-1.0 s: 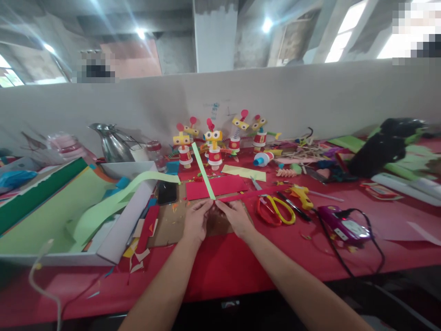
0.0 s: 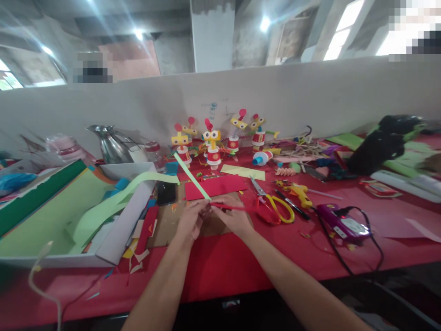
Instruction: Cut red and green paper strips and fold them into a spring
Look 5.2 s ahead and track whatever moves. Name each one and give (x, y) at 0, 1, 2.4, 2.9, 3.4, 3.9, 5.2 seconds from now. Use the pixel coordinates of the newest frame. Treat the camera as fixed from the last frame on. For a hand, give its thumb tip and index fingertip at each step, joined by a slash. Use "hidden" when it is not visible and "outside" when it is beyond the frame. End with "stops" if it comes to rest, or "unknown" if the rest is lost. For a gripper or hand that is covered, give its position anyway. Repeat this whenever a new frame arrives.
left hand: (209, 200)/(208, 200) (213, 200)/(212, 203) (217, 204)/(216, 208) (217, 210)/(217, 211) (216, 206)/(213, 209) (215, 203)/(213, 208) (215, 204)/(212, 205)

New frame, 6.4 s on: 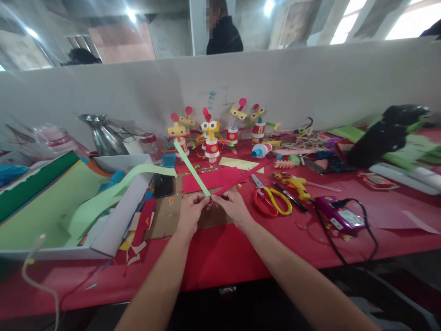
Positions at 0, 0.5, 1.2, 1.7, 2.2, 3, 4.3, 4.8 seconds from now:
left hand: (213, 197)/(211, 199) (215, 198)/(213, 200) (211, 195)/(211, 196) (213, 197)/(212, 197) (215, 198)/(212, 196) (212, 196)/(208, 197) (212, 197)/(208, 201) (209, 186)/(203, 190)
right hand: (212, 196)/(214, 202) (213, 196)/(215, 202) (213, 195)/(213, 198) (214, 194)/(214, 196) (213, 197)/(213, 197) (214, 194)/(212, 198) (214, 192)/(214, 200) (228, 161)/(225, 165)

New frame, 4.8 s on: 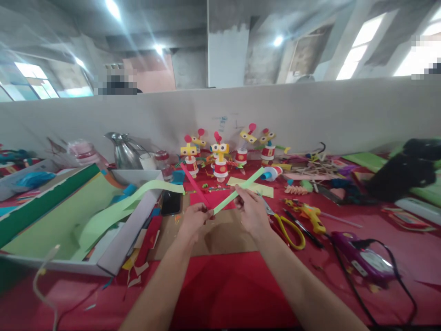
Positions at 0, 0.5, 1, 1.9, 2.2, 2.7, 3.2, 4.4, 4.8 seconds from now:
red and green interfolded paper strips: (213, 212) (214, 207) (219, 204) (216, 206) stops
left hand: (217, 210)/(210, 214) (215, 208)/(208, 210) (219, 206)/(219, 209) (215, 206)/(211, 210) (215, 206)/(212, 210) (215, 211)/(213, 208) (219, 209)/(219, 207) (219, 211)/(216, 213) (218, 209)/(215, 212)
right hand: (237, 187)/(234, 190) (216, 206)/(215, 205) (221, 203)/(220, 208) (217, 208)/(213, 205) (217, 207)/(215, 205) (219, 208)/(217, 206) (219, 207)/(218, 209) (217, 209)/(218, 211) (216, 211)/(212, 210)

